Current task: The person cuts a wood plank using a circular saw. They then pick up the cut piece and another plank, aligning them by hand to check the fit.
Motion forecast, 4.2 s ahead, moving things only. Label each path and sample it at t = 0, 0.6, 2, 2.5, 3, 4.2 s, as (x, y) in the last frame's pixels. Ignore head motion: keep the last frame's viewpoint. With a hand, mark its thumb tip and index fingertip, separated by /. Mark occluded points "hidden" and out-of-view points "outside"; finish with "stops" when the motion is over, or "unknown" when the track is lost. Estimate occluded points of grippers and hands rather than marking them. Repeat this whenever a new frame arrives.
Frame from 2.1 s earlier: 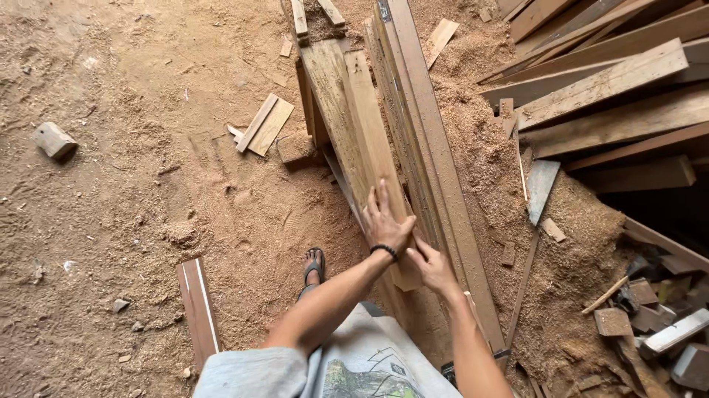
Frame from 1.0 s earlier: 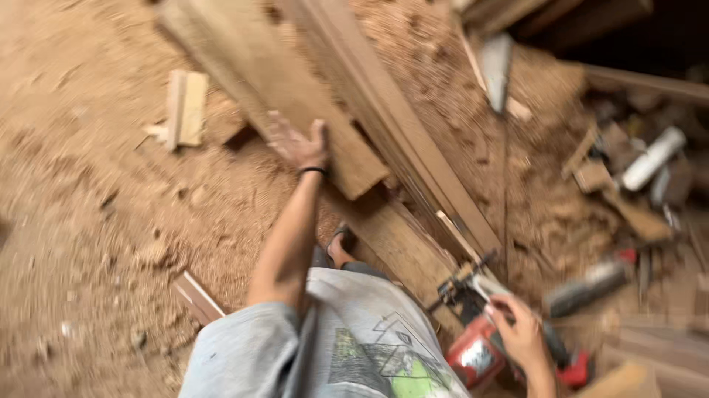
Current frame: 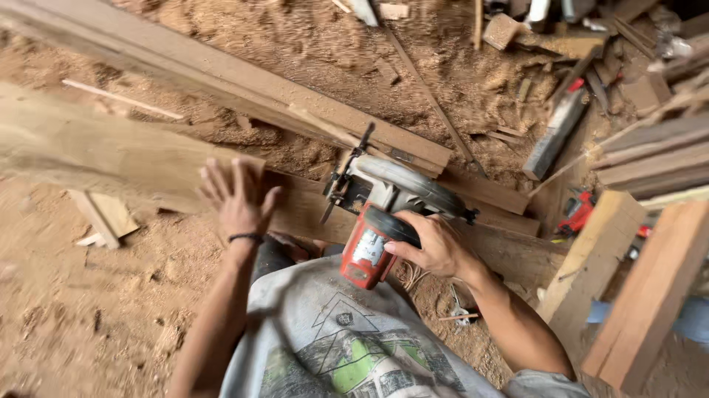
red and silver circular saw: (393, 210) (95, 270) outside outside outside outside
left hand: (272, 188)/(229, 156) (216, 196)/(190, 168) (235, 204)/(234, 206) (210, 191)/(210, 187) (185, 183)/(183, 181) (45, 161)/(41, 160)
right hand: (386, 248)/(388, 224) (304, 230)/(310, 215) (256, 237)/(257, 224) (199, 229)/(205, 218) (150, 217)/(151, 208) outside

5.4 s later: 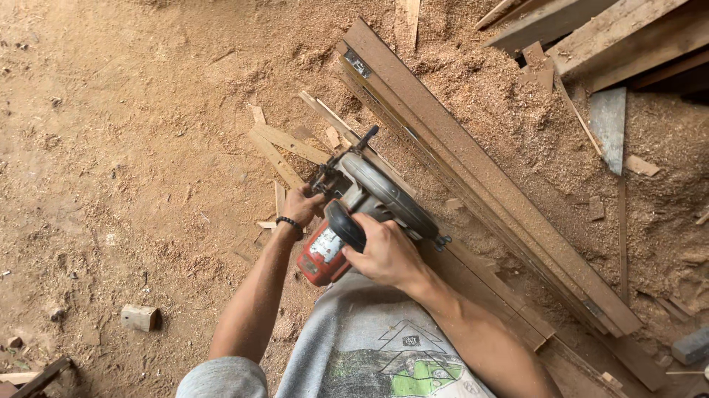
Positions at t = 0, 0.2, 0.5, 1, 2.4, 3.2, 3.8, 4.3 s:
plain light wood plank: (460, 271) (460, 271) (460, 271) (460, 271) outside outside outside outside
red and silver circular saw: (360, 210) (355, 204) (340, 191) (391, 251) outside outside stops
left hand: (328, 198)/(328, 193) (319, 192)/(317, 187) (312, 179)/(309, 176) (297, 196)/(302, 187) (470, 325)/(413, 300) (464, 384)/(419, 343) outside outside
right hand: (345, 249)/(351, 237) (336, 240)/(342, 230) (319, 218)/(324, 215) (392, 292)/(391, 261) outside outside outside outside

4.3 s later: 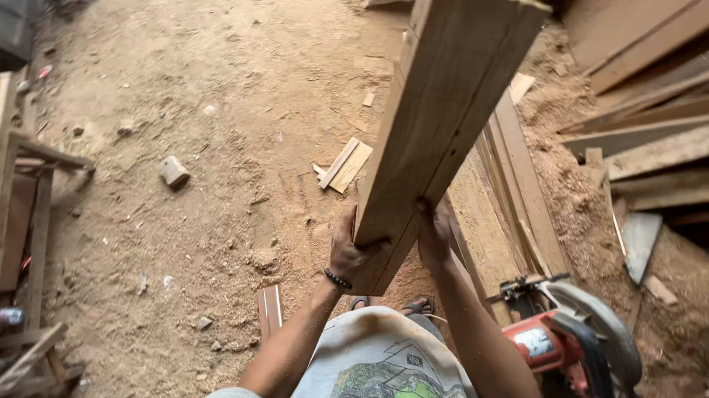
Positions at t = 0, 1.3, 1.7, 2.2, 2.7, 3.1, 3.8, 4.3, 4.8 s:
plain light wood plank: (432, 133) (686, 369) outside outside outside outside stops
knotty wood plank with chipped edge: hidden outside outside outside outside outside (552, 239) (459, 207) (475, 175)
left hand: (390, 246)/(357, 201) (538, 373)/(550, 326) outside outside outside outside (544, 295)/(517, 254) (454, 242)/(428, 219) (471, 210)/(447, 200)
right hand: (420, 201)/(420, 181) (534, 391)/outside outside outside outside outside (526, 312)/(542, 311) (460, 259)/(461, 273) (498, 237)/(508, 226)

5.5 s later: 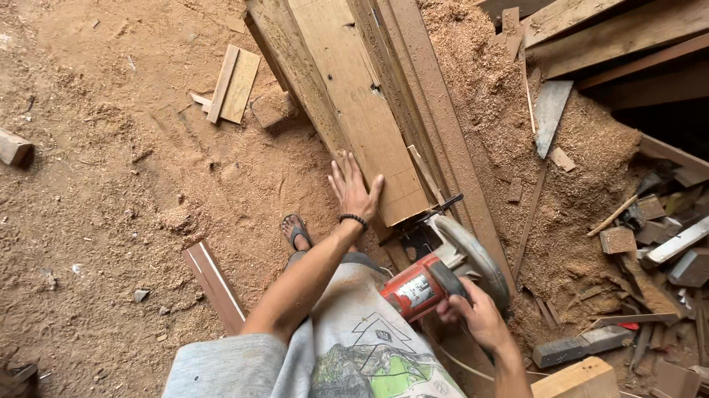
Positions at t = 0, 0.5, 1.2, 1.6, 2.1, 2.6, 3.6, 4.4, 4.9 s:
red and silver circular saw: (445, 274) (454, 280) (429, 252) (425, 234) (420, 217) (399, 175) (345, 57) outside outside
knotty wood plank with chipped edge: (360, 105) (351, 90) stops
left hand: (382, 176)/(350, 152) (381, 187)/(373, 182) (384, 218)/(379, 213) (379, 210)/(377, 209) (366, 196)/(366, 193) (346, 167)/(344, 167) (312, 91)/(314, 91) outside/(276, 4) outside
right hand: (453, 295)/(447, 286) (464, 304)/(459, 310) (430, 272)/(430, 286) (418, 259)/(425, 277) (399, 245)/(413, 244) (379, 204)/(392, 202) (320, 79)/(333, 79) outside outside

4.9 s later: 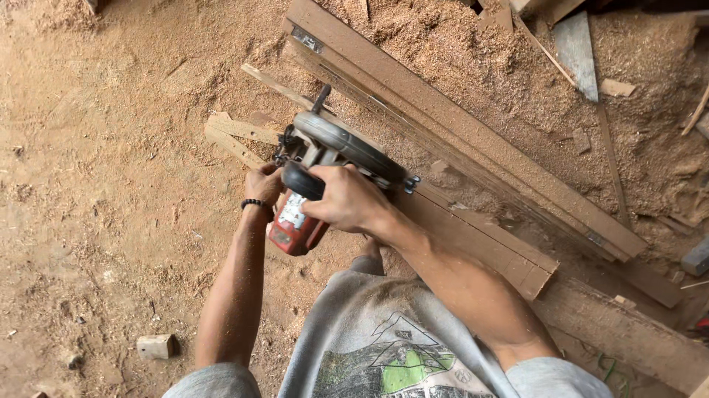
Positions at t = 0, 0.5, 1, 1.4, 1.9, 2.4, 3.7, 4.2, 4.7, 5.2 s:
red and silver circular saw: (327, 168) (312, 163) (530, 287) (655, 362) (646, 355) (650, 363) stops
knotty wood plank with chipped edge: (449, 221) (449, 221) (449, 221) (495, 268) (511, 295) (541, 357) (526, 353) (484, 334) (467, 369) outside
left hand: (290, 170)/(289, 166) (263, 154)/(259, 151) (392, 222)/(389, 210) (474, 227)/(423, 222) (480, 244)/(424, 244) (507, 292)/(443, 275) (519, 343)/(466, 299) (479, 337)/(439, 298) (464, 324)/(443, 309) (459, 334)/(431, 298)
right hand: (305, 201)/(310, 196) (285, 200)/(286, 186) (523, 329)/(518, 297) (648, 390)/(636, 366) (646, 376)/(639, 363) (580, 374)/(577, 335) (483, 330)/(474, 325) (483, 320)/(475, 310) (478, 358)/(490, 326) (482, 386)/(493, 352)

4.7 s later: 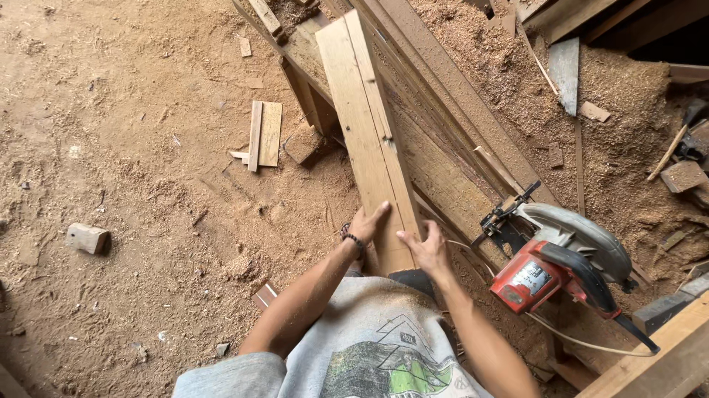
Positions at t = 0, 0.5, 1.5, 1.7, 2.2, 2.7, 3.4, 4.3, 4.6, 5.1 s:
plain light wood plank: (670, 356) (670, 356) (670, 356) (670, 356) (670, 356) (670, 356) (670, 356) outside (625, 380) (621, 373)
knotty wood plank with chipped edge: (371, 142) (350, 139) (367, 140) (372, 151) (698, 205) outside outside (678, 384) (652, 389) (664, 394)
left hand: (392, 202)/(379, 202) (382, 188)/(368, 172) (372, 180)/(361, 180) (389, 188)/(364, 183) (585, 279)/(575, 224) outside outside/(622, 395) outside/(614, 384) outside/(596, 381) outside/(582, 371)
right hand: (395, 236)/(418, 226) (390, 256)/(411, 228) (411, 238)/(421, 231) (401, 241)/(413, 243) (566, 293)/(645, 292) outside outside outside outside outside

